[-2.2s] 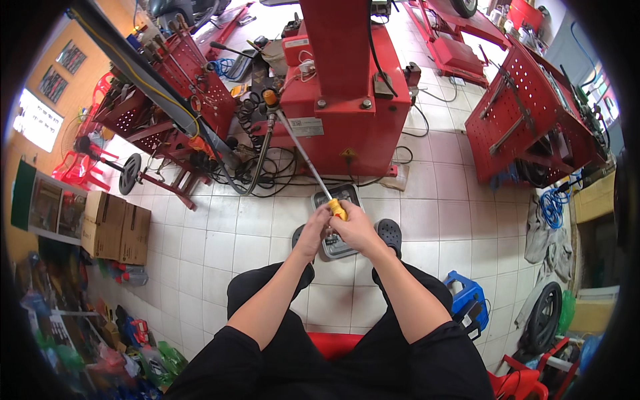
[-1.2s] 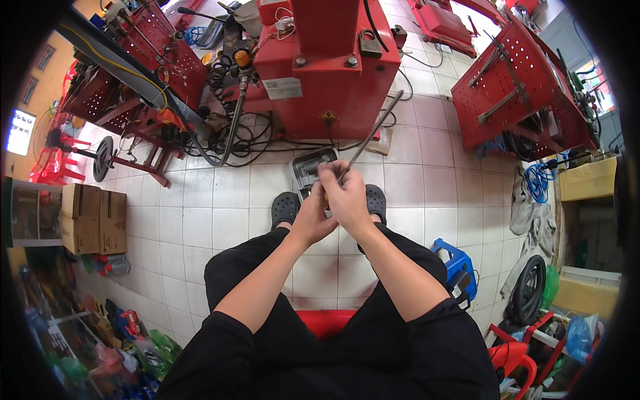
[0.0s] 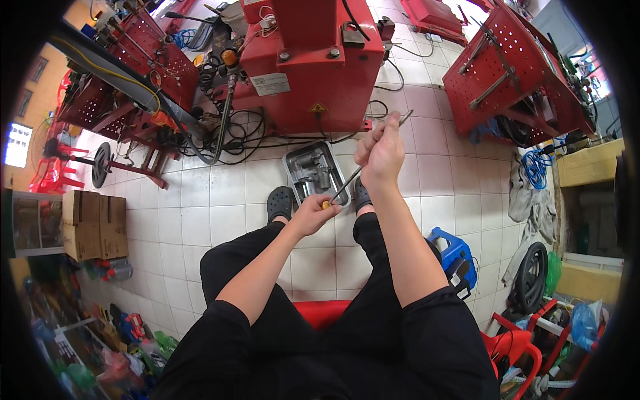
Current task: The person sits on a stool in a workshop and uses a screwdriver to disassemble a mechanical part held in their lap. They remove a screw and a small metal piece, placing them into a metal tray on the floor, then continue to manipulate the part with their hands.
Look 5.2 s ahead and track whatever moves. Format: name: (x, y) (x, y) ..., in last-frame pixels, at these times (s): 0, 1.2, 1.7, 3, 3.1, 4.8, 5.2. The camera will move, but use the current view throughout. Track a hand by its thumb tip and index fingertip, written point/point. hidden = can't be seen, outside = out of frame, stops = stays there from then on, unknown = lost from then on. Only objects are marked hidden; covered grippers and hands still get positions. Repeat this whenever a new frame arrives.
long screwdriver with yellow and red handle: (360, 169) (360, 168) (368, 173) (320, 205) (323, 196) (315, 192) (309, 175)
left hand: (340, 208)/(335, 213) (342, 205)/(330, 204) (348, 225)/(345, 209) (342, 243)/(341, 237) (341, 243)/(337, 239) (344, 235)/(341, 217) (345, 233)/(338, 211)
right hand: (398, 113)/(385, 142) (392, 112)/(388, 145) (389, 112)/(391, 140) (274, 199)/(297, 213) (281, 189)/(303, 207) (301, 180)/(300, 174) (307, 160)/(300, 167)

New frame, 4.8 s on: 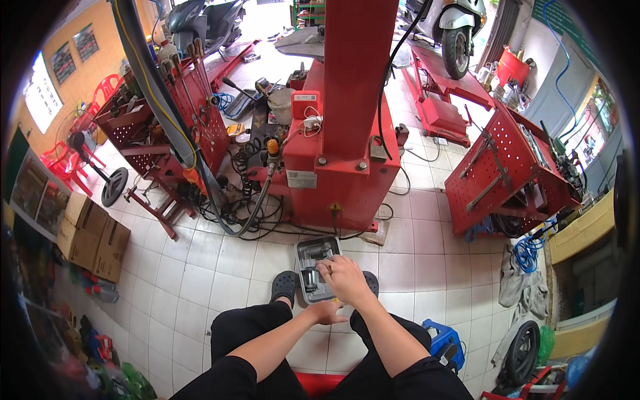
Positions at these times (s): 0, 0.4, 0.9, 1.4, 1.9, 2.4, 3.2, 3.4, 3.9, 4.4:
long screwdriver with yellow and red handle: (332, 280) (332, 265) (339, 277) (348, 274) (349, 271) (332, 279) (338, 261) (339, 257) (330, 265) (326, 285)
left hand: (346, 320)/(344, 304) (346, 318)/(342, 299) (348, 321)/(341, 305) (350, 327)/(350, 313) (355, 331)/(353, 314) (347, 337)/(341, 317) (350, 331)/(344, 315) (350, 328)/(343, 313) (338, 274)/(330, 263) (325, 268)/(330, 269)
right hand: (322, 268)/(321, 263) (333, 253)/(324, 257) (347, 242)/(332, 257) (368, 231)/(355, 244) (368, 233)/(354, 250) (344, 245)/(339, 264) (341, 257)/(347, 254) (339, 255)/(347, 255) (329, 258)/(340, 264) (330, 253)/(336, 247)

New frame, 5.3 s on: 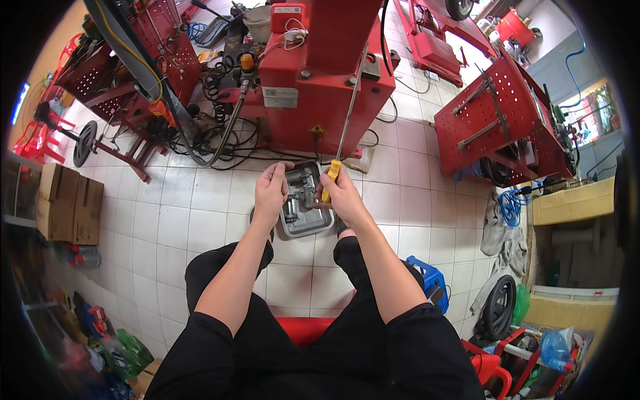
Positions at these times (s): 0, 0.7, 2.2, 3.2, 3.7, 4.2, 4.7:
long screwdriver with yellow and red handle: (343, 135) (342, 144) (387, 118) (362, 74) stops
left hand: (280, 165)/(292, 168) (322, 246)/(324, 256) (350, 274)/(345, 262) (354, 246)/(346, 234) (350, 266)/(344, 258) (341, 298)/(344, 288) (353, 300)/(353, 290)
right hand: (323, 177)/(323, 176) (322, 173)/(326, 175) (383, 148)/(388, 154) (357, 86)/(371, 72) (354, 140)/(364, 144) (301, 207)/(310, 208) (296, 199)/(303, 205)

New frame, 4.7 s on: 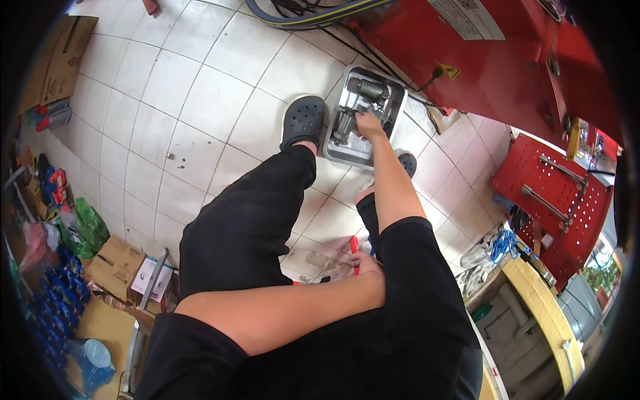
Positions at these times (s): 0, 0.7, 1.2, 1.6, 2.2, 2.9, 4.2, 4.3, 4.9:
metal shaft assembly with gear and side rod: (344, 123) (479, 317) (348, 399) (325, 385) (336, 357) stops
left hand: (374, 295)/(374, 276) (376, 254)/(376, 229) (355, 375)/(368, 365) (327, 381)/(346, 367) (342, 349)/(351, 338) stops
right hand: (357, 114)/(358, 123) (493, 304)/(484, 284) outside/(381, 390) (385, 388)/(372, 366) (383, 359)/(373, 338) (381, 360)/(374, 336) (377, 360)/(380, 338) (372, 354)/(383, 330) (368, 358)/(380, 341)

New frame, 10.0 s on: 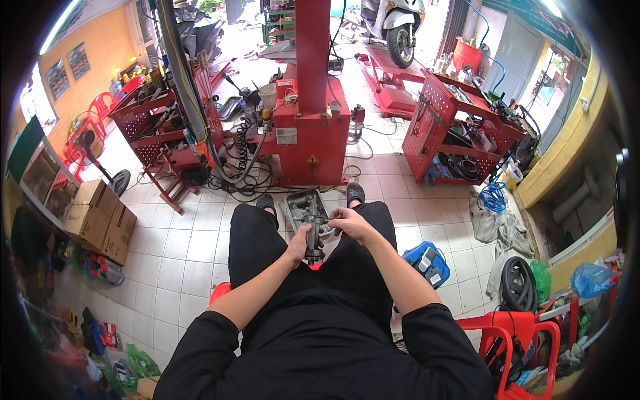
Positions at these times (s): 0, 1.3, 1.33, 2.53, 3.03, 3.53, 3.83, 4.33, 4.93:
metal shaft assembly with gear and side rod: (313, 235) (311, 234) (311, 234) (313, 232) (312, 233) (311, 231) (315, 229) (321, 229) (329, 230)
left hand: (306, 224)/(322, 232) (304, 223)/(321, 230) (304, 223)/(320, 230) (305, 222)/(322, 229) (305, 222)/(321, 230) (307, 222)/(319, 227) (313, 220)/(316, 220) (320, 228)/(316, 220) (310, 221)/(308, 216)

